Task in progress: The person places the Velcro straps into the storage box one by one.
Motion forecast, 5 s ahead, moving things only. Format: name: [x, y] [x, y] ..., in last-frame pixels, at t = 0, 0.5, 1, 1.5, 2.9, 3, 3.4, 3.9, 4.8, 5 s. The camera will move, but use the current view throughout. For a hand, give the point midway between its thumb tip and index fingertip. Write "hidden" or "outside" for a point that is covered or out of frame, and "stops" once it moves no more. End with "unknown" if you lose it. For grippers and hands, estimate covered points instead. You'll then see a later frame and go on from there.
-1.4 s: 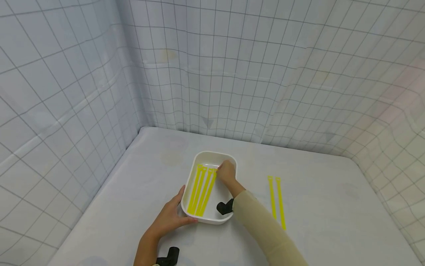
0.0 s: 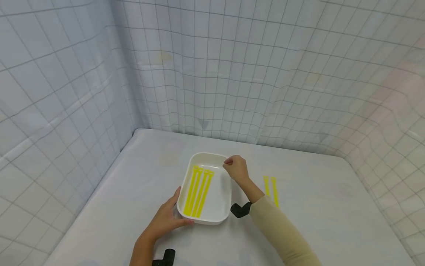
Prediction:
right hand: [218, 164] [229, 166] [239, 167] [251, 171] [260, 178] [260, 178] [260, 178] [262, 177] [266, 175] [268, 174]

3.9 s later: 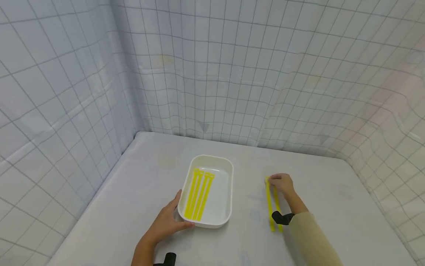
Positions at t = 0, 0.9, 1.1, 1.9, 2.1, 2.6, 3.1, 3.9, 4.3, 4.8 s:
yellow Velcro strap: [270, 204] [270, 202] [271, 202] [277, 202] [278, 202] [282, 204] [285, 204] [231, 192] [223, 197] [216, 198]
right hand: [263, 180] [267, 177] [269, 177] [279, 180] [280, 181] [286, 183] [288, 180] [241, 170] [227, 176] [220, 178]

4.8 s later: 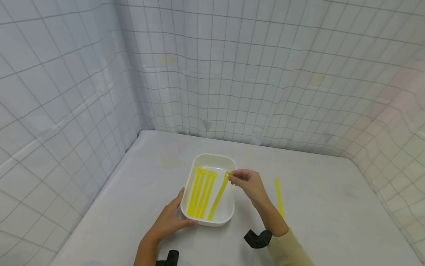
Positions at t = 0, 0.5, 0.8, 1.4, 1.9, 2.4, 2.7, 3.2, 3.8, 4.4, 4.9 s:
right hand: [222, 176] [219, 174] [218, 172] [216, 170] [216, 170] [217, 171] [217, 171] [219, 170] [242, 172] [261, 175] [271, 177]

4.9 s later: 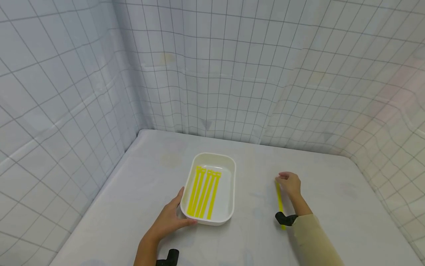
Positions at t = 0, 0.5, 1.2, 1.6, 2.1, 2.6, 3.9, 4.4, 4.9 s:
yellow Velcro strap: [280, 203] [279, 200] [279, 201] [280, 203] [280, 200] [275, 197] [285, 196] [288, 192] [265, 174]
right hand: [271, 176] [270, 178] [271, 178] [275, 178] [277, 179] [281, 179] [300, 180] [297, 179] [276, 158]

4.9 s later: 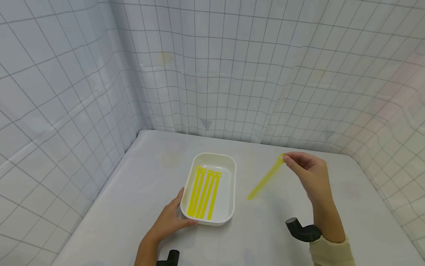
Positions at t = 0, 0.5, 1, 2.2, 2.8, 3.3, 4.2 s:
yellow Velcro strap: [266, 178] [235, 184] [229, 192] [229, 195] [224, 194] stops
right hand: [277, 157] [242, 162] [232, 171] [230, 172] [227, 171] [224, 169] [222, 169]

